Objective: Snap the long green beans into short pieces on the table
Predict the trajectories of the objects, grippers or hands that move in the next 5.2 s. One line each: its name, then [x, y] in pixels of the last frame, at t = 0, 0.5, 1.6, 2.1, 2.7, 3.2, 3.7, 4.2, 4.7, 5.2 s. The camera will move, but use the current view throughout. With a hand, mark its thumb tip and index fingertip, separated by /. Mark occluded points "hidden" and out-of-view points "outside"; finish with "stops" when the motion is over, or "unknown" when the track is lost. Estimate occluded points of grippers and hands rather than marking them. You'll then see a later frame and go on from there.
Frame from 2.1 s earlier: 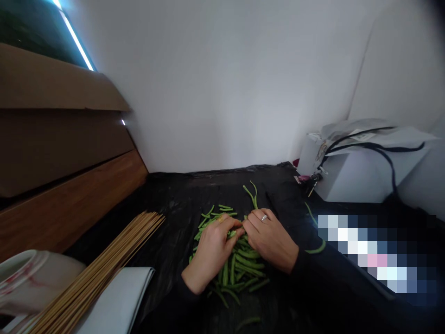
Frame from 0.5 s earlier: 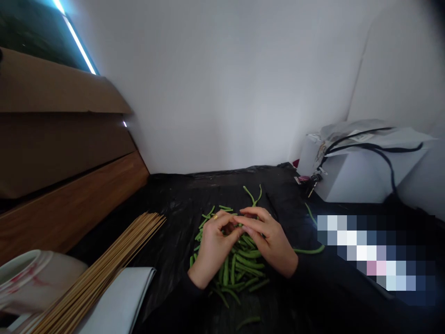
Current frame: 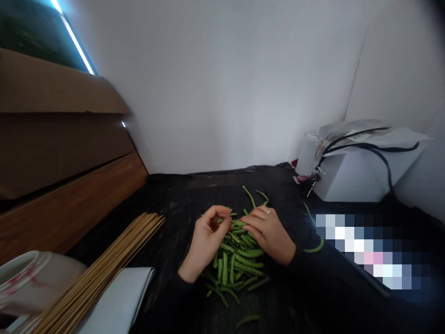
long green bean: [266, 202] [290, 208] [273, 207] [272, 206] [262, 196] [256, 196] [266, 202] [259, 211] stops
left hand: [231, 219]/[232, 217] [232, 223]/[236, 223] [240, 229]/[241, 227] [221, 274]/[227, 277] [226, 229]/[230, 223] [237, 224]/[240, 223] [239, 228]/[240, 223] [237, 225]/[237, 224] [239, 226]/[239, 224] [255, 241]/[248, 215]
right hand: [244, 227]/[239, 225] [250, 221]/[243, 215] [248, 225]/[244, 220] [252, 220]/[244, 208] [248, 229]/[238, 216] [254, 211]/[252, 210] [249, 215]/[249, 217] [254, 214]/[252, 216] [253, 215]/[251, 221] [252, 216]/[253, 228]

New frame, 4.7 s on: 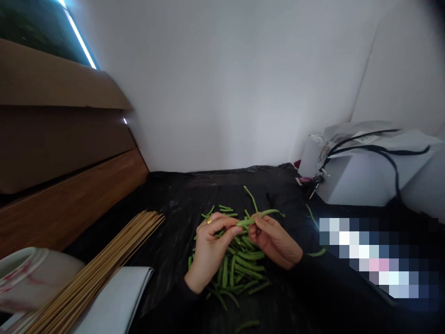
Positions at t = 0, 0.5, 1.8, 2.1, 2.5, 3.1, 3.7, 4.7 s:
handful of short green bean pieces: hidden hidden hidden hidden hidden [236, 241] [217, 227] [228, 232]
left hand: [241, 227]/[241, 226] [257, 244]/[251, 216] [255, 241]/[246, 213] [246, 233]/[243, 229] [214, 209]/[216, 206] [250, 242]/[249, 248] [231, 221]/[230, 227] [243, 232]/[241, 236]
right hand: [255, 217]/[253, 222] [255, 218]/[255, 230] [255, 218]/[256, 231] [256, 218]/[254, 224] [262, 210]/[260, 214] [254, 222]/[247, 215] [253, 221]/[249, 221] [255, 220]/[252, 221]

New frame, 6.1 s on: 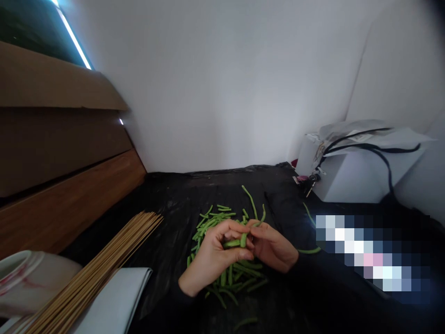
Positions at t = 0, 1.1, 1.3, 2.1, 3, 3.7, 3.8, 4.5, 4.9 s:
long green bean: [256, 225] [256, 220] [256, 216] [256, 214] [260, 216] [257, 215] [257, 217] [248, 216] [255, 215]
handful of short green bean pieces: [232, 243] [218, 227] [225, 233] hidden [229, 236] [211, 224] [215, 227] [226, 236] [227, 238]
left hand: [255, 256]/[250, 234] [236, 223]/[232, 221] [245, 233]/[240, 238] [240, 225]/[244, 239] [244, 232]/[244, 236] [228, 217]/[227, 220] [235, 224]/[233, 226] [241, 232]/[244, 233] [239, 234]/[243, 232]
right hand: [251, 229]/[248, 235] [248, 224]/[250, 232] [247, 223]/[249, 230] [250, 222]/[245, 223] [246, 228]/[246, 229] [245, 227]/[244, 227] [242, 231]/[241, 232] [238, 240]/[245, 247] [245, 225]/[245, 228]

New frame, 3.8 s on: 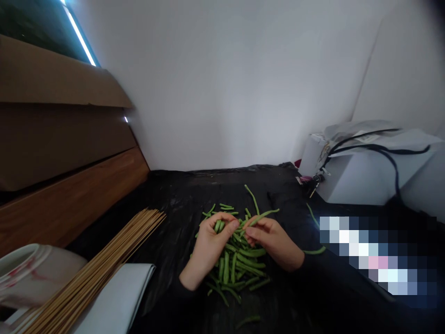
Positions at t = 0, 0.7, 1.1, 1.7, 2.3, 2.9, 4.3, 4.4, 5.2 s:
long green bean: [261, 216] [252, 215] [260, 215] [256, 224] [261, 213] [253, 222] [243, 231] [245, 225] [243, 225]
handful of short green bean pieces: [219, 225] [230, 234] [230, 236] [229, 234] [218, 225] [222, 230] [204, 217] [212, 232] [223, 234]
left hand: [239, 222]/[237, 224] [245, 231]/[248, 232] [243, 233]/[247, 230] [235, 231]/[241, 233] [235, 223]/[237, 224] [238, 225]/[241, 225] [218, 208]/[218, 212] [221, 211]/[224, 214] [243, 232]/[243, 231]
right hand: [246, 230]/[245, 231] [242, 239]/[248, 246] [249, 224]/[249, 227] [245, 230]/[245, 227] [257, 214]/[252, 212] [249, 225]/[249, 222] [244, 229]/[244, 240] [247, 226]/[242, 234] [246, 228]/[243, 232]

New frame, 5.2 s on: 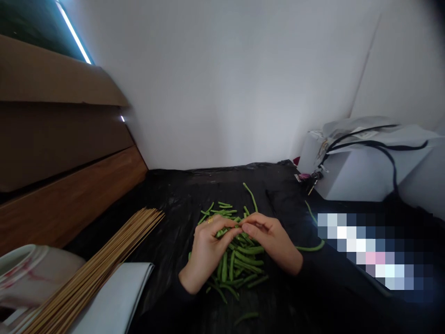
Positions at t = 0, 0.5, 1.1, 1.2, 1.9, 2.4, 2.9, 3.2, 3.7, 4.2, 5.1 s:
long green bean: [302, 249] [302, 249] [302, 249] [265, 234] [267, 223] hidden hidden [253, 203] [246, 185] [258, 187] hidden
handful of short green bean pieces: [220, 232] [208, 224] [205, 228] [204, 228] [209, 233] [197, 221] [193, 217] [218, 230] [223, 236] [227, 239] [203, 230]
left hand: [240, 230]/[240, 229] [230, 219]/[228, 220] [211, 209]/[207, 218] [210, 210]/[206, 218] [216, 210]/[215, 211] [209, 204]/[211, 199] [210, 207]/[210, 196] [238, 228]/[236, 221] [246, 236]/[246, 246] [252, 249]/[248, 248] [210, 206]/[211, 211]
right hand: [243, 226]/[241, 230] [246, 221]/[251, 229] [266, 214]/[268, 219] [262, 220]/[267, 226] [268, 218]/[267, 219] [252, 226]/[245, 221] [267, 207]/[263, 197] [250, 218]/[246, 222] [247, 231]/[244, 233] [255, 218]/[256, 219] [251, 220]/[249, 222]

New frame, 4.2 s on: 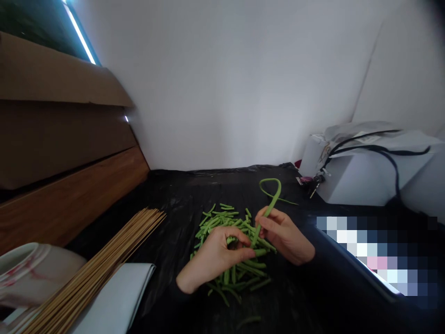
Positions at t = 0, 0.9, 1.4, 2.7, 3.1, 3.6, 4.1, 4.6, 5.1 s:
long green bean: [277, 186] [282, 203] [274, 198] [269, 199] [267, 200] [263, 201] stops
handful of short green bean pieces: [230, 240] [206, 230] [212, 220] hidden hidden [219, 223] [220, 226] [214, 220] hidden
left hand: [255, 251]/[252, 250] [214, 207]/[215, 212] [231, 213]/[228, 220] [238, 218]/[237, 215] [237, 220]/[238, 217] [238, 219]/[237, 219] [243, 222]/[240, 223] [230, 210]/[234, 203] [237, 218]/[237, 217]
right hand: [259, 219]/[259, 221] [255, 222]/[253, 224] [254, 223]/[252, 225] [252, 208]/[251, 207] [247, 212]/[247, 211] [252, 211]/[251, 212] [249, 215]/[248, 218] [249, 214]/[247, 213] [253, 210]/[249, 210]

